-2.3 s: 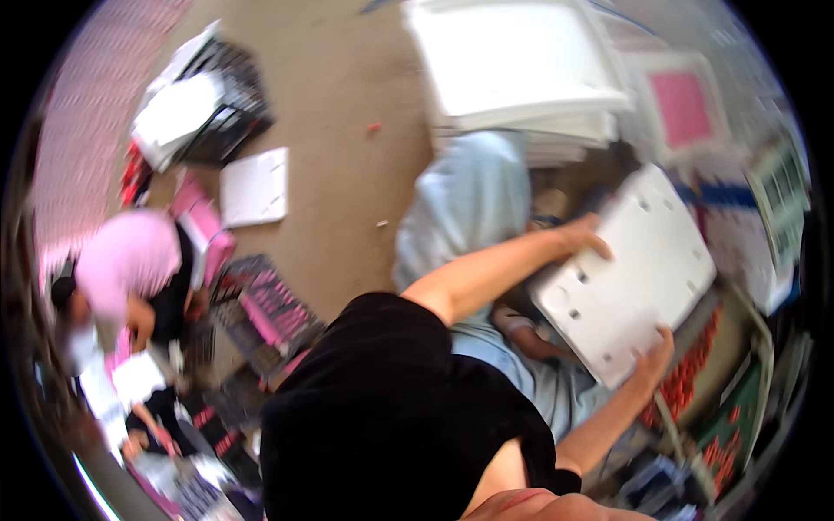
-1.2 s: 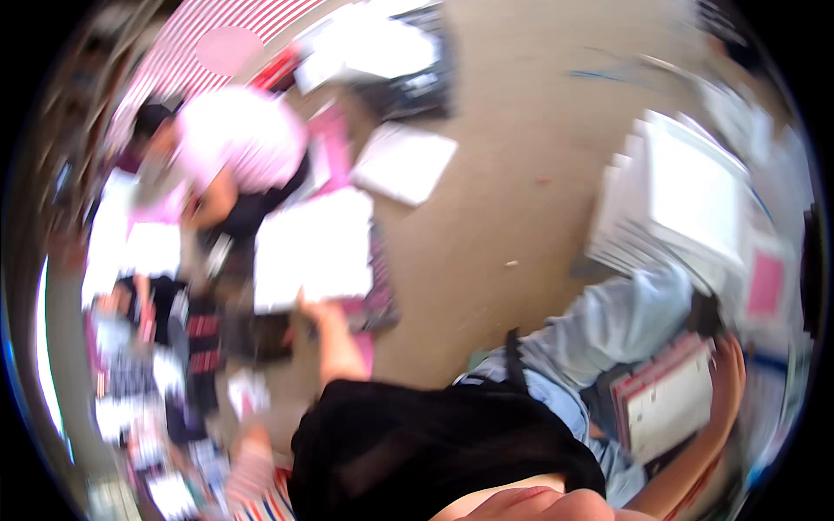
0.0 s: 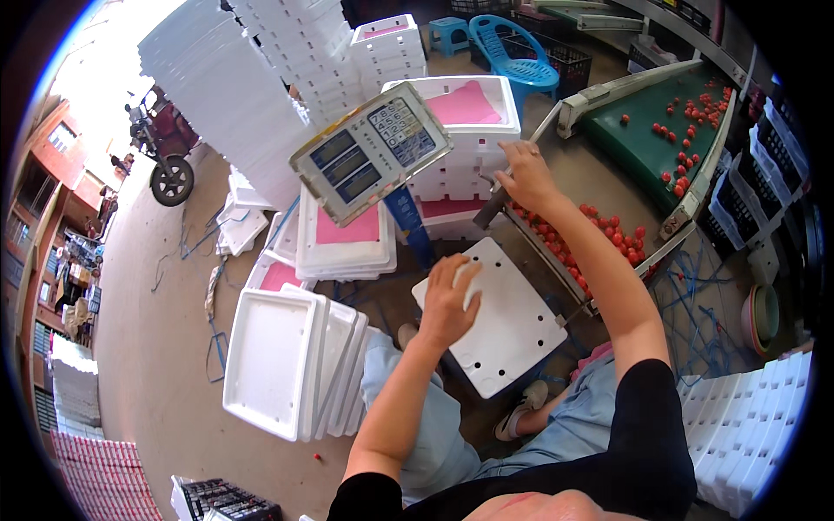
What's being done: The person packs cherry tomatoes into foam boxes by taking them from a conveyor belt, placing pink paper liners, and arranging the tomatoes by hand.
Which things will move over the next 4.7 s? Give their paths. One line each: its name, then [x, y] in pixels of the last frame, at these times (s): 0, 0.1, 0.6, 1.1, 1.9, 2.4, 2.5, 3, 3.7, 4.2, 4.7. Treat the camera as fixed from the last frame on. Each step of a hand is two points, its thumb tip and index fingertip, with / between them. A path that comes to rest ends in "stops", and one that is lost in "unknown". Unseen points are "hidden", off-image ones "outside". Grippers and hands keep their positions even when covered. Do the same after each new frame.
white foam box: [459, 111] [460, 110] [507, 58] [531, 299] [494, 336] [497, 312] [496, 312] [496, 313] [498, 311] [505, 309] [507, 308]
pink paper liner: [463, 104] [465, 106] [511, 59] [543, 320] [495, 342] [501, 322] [501, 321] [501, 323] [504, 315] [512, 315] [516, 315]
left hand: [476, 293]/[480, 266] [495, 299]/[498, 275] [500, 282]/[498, 257] [412, 295]/[418, 261] [437, 326]/[416, 289] [488, 311]/[487, 281] [486, 314]/[484, 286] [494, 308]/[494, 282] [473, 310]/[470, 284] [490, 312]/[487, 289] [496, 315]/[493, 292]
right hand: [497, 171]/[498, 144] [503, 152]/[505, 129] [520, 107]/[529, 88] [536, 422]/[555, 412] [485, 419]/[491, 404] [479, 393]/[485, 378] [484, 380]/[487, 364] [496, 365]/[500, 340] [506, 353]/[509, 332] [510, 353]/[515, 332] [512, 352]/[518, 333]

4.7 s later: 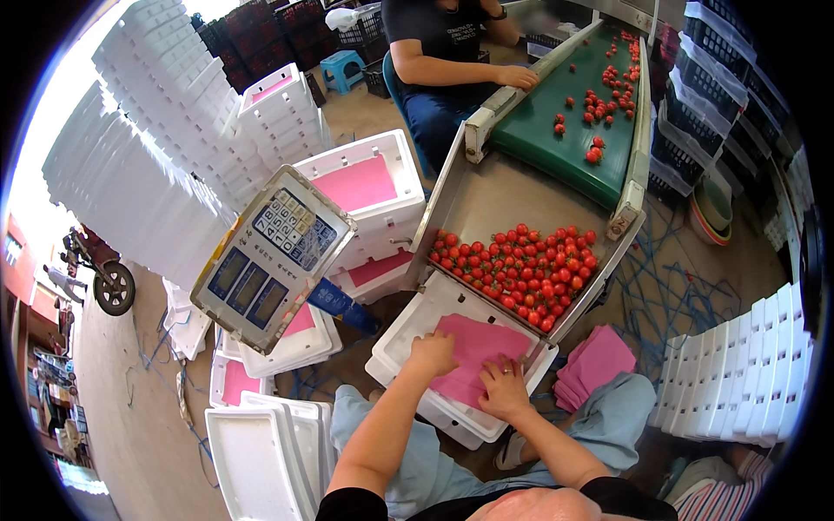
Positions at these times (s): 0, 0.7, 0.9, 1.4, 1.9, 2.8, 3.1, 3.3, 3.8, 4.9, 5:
pink paper liner: [476, 359] [477, 357] [466, 362] [474, 362] [472, 362] [459, 356] stops
metal chute gate with lever: [485, 298] [485, 298] [485, 298] [485, 298] [485, 298] [485, 298] [483, 302] [485, 305] [480, 309] [445, 289] [445, 291]
left hand: [456, 365]/[446, 342] [448, 360]/[440, 337] [422, 353]/[415, 338] [430, 344]/[426, 338] [426, 341]/[422, 324] [423, 252]/[395, 229] [395, 242]/[399, 237] [389, 247]/[395, 241] [382, 284]/[384, 279] [395, 289]/[385, 279] [396, 289]/[385, 279]
right hand: [485, 394]/[484, 374] [486, 392]/[485, 372] [485, 403]/[485, 380] [495, 402]/[494, 383] [491, 405]/[485, 390] [509, 409]/[508, 393] [507, 407]/[504, 393] [506, 410]/[502, 397] [537, 340]/[534, 328] [446, 280]/[443, 273] [446, 278]/[443, 272]

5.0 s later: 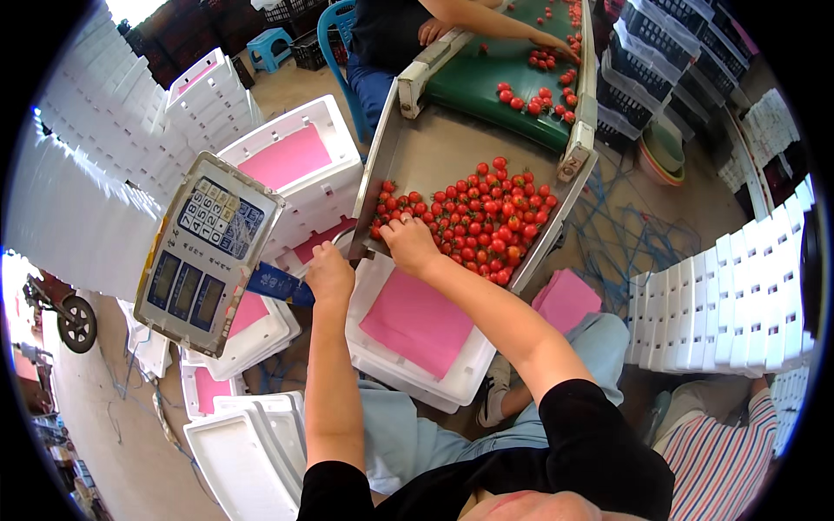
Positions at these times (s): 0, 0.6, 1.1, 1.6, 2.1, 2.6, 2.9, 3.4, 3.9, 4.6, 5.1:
metal chute gate with lever: [394, 255] [404, 260] [429, 272] [424, 274] [421, 270] [421, 268] [421, 268] [426, 268] [418, 266] [424, 268] [427, 271]
pile of cherry tomatoes: [476, 220] [476, 220] [476, 220] [476, 220] [476, 220] [476, 220] [476, 220] [476, 220] [451, 221] stops
single red cherry tomato: hidden [393, 201] [595, 236] hidden hidden hidden hidden hidden hidden hidden hidden
left hand: [342, 262]/[329, 252] [349, 260]/[330, 252] [357, 266]/[329, 252] [357, 269]/[323, 247] [362, 268]/[325, 243] [364, 267]/[326, 242] [364, 266]/[327, 242] [365, 266]/[328, 244] [366, 267]/[328, 244] [367, 267]/[327, 244] [366, 274]/[325, 246]
right hand: [392, 242]/[388, 236] [393, 227]/[392, 216] [583, 236]/[593, 230] [532, 232]/[539, 207] [465, 268]/[480, 225] [462, 268]/[478, 229] [459, 269]/[477, 231] [451, 282]/[469, 244] [428, 315]/[433, 275] [440, 260]/[461, 229] [467, 274]/[470, 227]

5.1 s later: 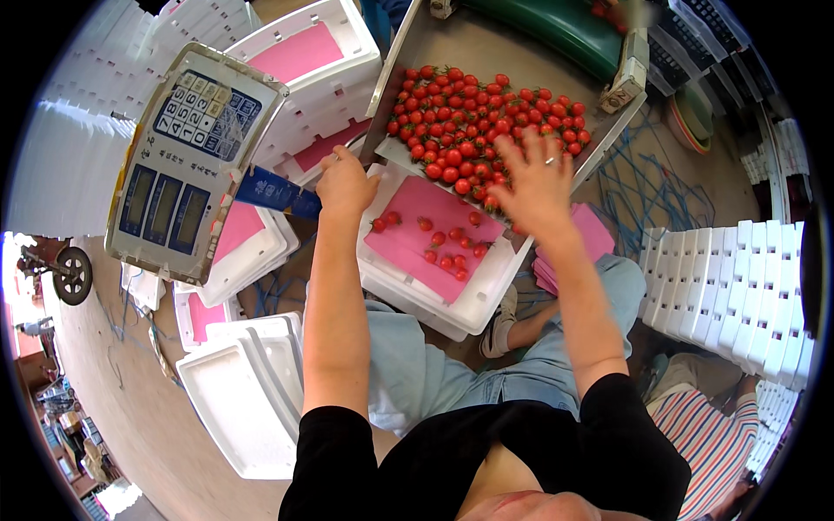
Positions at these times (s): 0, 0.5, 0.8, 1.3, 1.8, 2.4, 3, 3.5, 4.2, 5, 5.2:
metal chute gate with lever: [444, 182] [440, 183] [440, 183] [439, 195] [440, 200] [437, 203] [445, 201] [445, 192] [446, 190] stops
pile of cherry tomatoes: [482, 130] [478, 135] [474, 131] [477, 119] [485, 107] [483, 115] [466, 124] [452, 154] [434, 139] [446, 172] [422, 185]
left hand: [376, 182]/[331, 151] [378, 181]/[332, 151] [379, 183]/[334, 151] [371, 193]/[329, 159] [368, 199]/[325, 164] [367, 202]/[325, 167] [370, 198]/[328, 164] [381, 190]/[335, 162] stops
right hand: [493, 190]/[501, 138] [494, 163]/[520, 138] [471, 184]/[497, 160] [454, 214]/[460, 180] [446, 226]/[448, 198] [438, 241]/[434, 221] [486, 171]/[494, 125] [456, 192]/[465, 168] [419, 229]/[415, 213] [418, 210]/[413, 182] [465, 221]/[446, 185]

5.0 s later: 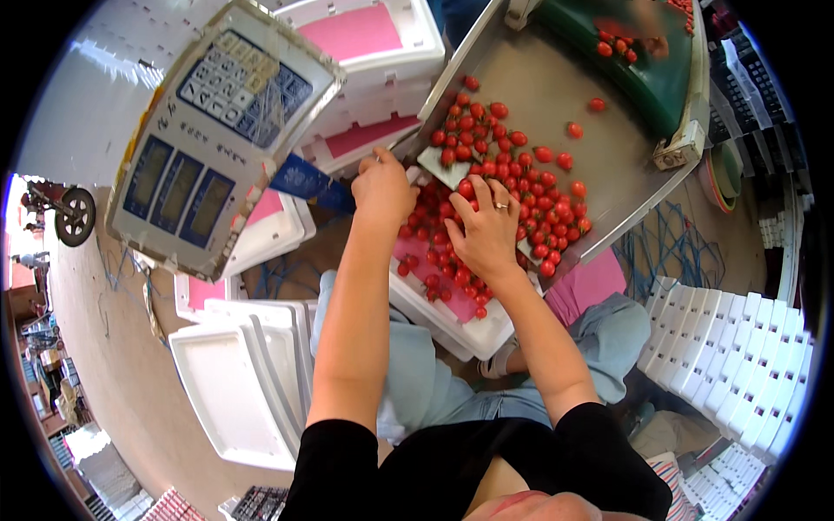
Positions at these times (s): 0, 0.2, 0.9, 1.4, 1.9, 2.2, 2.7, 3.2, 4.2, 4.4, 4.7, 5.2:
metal chute gate with lever: [477, 198] [480, 203] [476, 203] [477, 206] [480, 199] [481, 204] [480, 200] [490, 200] [487, 199] [483, 201] [482, 201] [507, 199]
pile of cherry tomatoes: [498, 202] [478, 211] [473, 208] [471, 223] [478, 242] [472, 241] [467, 238] [471, 246] [460, 250] [450, 259] [450, 259] [462, 252]
left hand: [416, 192]/[372, 149] [414, 191]/[370, 149] [412, 194]/[369, 151] [416, 193]/[371, 151] [414, 193]/[371, 149] [415, 192]/[372, 149] [418, 196]/[375, 153] [410, 194]/[370, 152] [417, 191]/[375, 147] [415, 191]/[372, 148] [411, 177]/[380, 153] [418, 148]/[386, 109]
right hand: [452, 225]/[453, 196] [500, 249]/[489, 209] [513, 259]/[504, 198] [439, 139]/[453, 110] [460, 220]/[460, 197] [520, 196]/[545, 170] [452, 111]/[469, 85] [431, 206]/[431, 187] [515, 228]/[530, 217] [477, 224]/[489, 202] [443, 154]/[441, 133] [462, 238]/[466, 231]

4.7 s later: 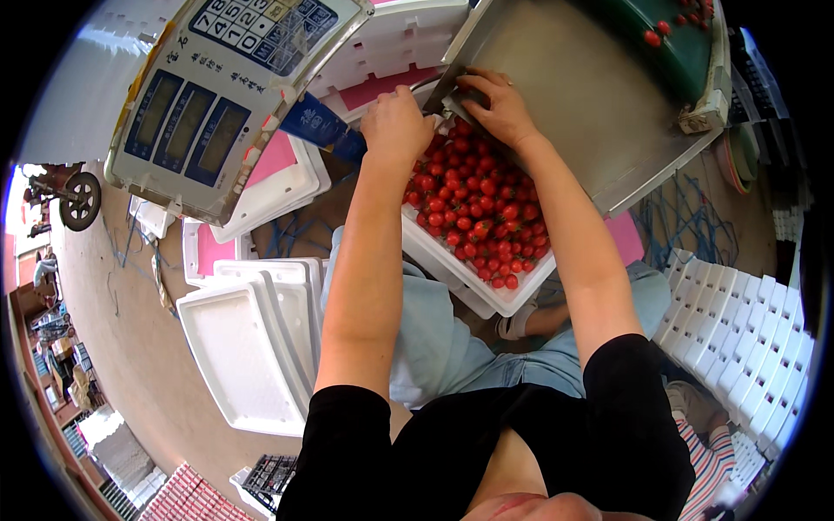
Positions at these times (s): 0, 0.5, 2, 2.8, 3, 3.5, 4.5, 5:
white foam box: [480, 218] [480, 218] [469, 205] [463, 224] stops
metal chute gate with lever: [508, 146] [534, 144] stops
pile of cherry tomatoes: [480, 206] [488, 198] [468, 202] [462, 218] [460, 218] [454, 217] [472, 228] [472, 228]
left hand: [432, 123]/[398, 99] [441, 92]/[406, 54] [397, 215]/[366, 203] [434, 179]/[423, 157] [465, 220]/[450, 190] [482, 262]/[468, 235] [505, 84]/[488, 68] [536, 103]/[516, 89]
right hand: [465, 101]/[463, 80] [488, 184]/[492, 176] [472, 314]/[474, 292] [489, 254]/[490, 233] [502, 272]/[498, 253] [498, 270]/[494, 240] [582, 177]/[577, 165] [556, 156]/[547, 133]

